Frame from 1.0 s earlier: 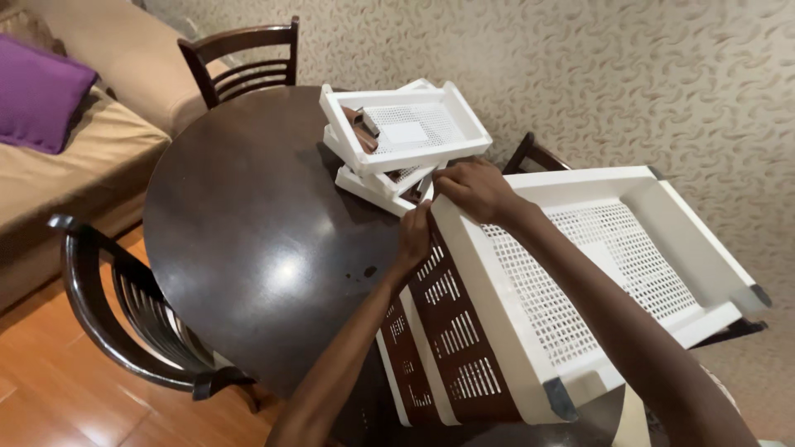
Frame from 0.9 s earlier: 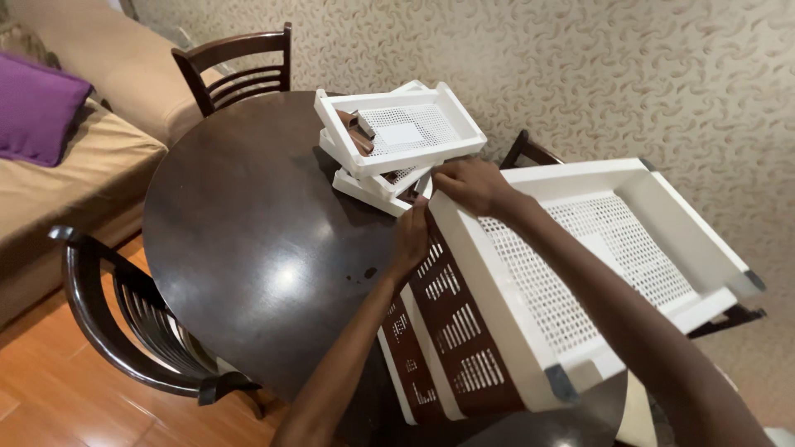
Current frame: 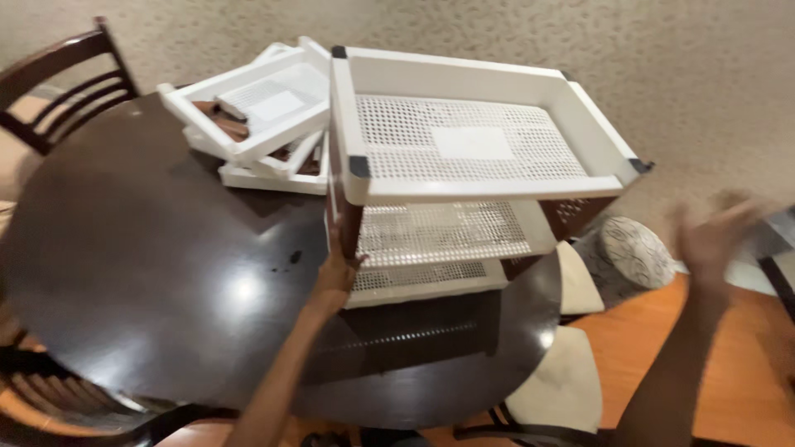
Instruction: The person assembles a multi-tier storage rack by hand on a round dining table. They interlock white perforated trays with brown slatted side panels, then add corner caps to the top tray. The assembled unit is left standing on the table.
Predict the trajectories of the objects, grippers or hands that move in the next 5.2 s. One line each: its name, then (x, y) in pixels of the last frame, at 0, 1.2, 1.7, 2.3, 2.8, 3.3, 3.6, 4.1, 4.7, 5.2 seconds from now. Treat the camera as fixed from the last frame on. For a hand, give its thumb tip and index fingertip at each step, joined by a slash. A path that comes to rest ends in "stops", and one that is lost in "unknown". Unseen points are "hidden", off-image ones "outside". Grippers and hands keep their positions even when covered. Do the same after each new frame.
three-tier white and brown rack: (453, 180) (480, 134) (486, 136) (497, 143) (500, 149) stops
left hand: (360, 262)/(332, 222) (377, 154)/(366, 136) (434, 221)/(445, 187) (430, 213)/(435, 180) (378, 233)/(360, 215) (296, 248)/(322, 239) (304, 290)/(296, 244) (219, 310)/(200, 284) (180, 358)/(186, 319) (178, 358)/(181, 318)
right hand: (680, 198)/(722, 189) (576, 198)/(583, 200) (455, 223)/(469, 190) (445, 223)/(464, 190) (395, 216)/(380, 214) (318, 265)/(322, 258) (324, 224)/(268, 225) (261, 169)/(272, 193) (251, 153)/(255, 171) (264, 159)/(268, 176)

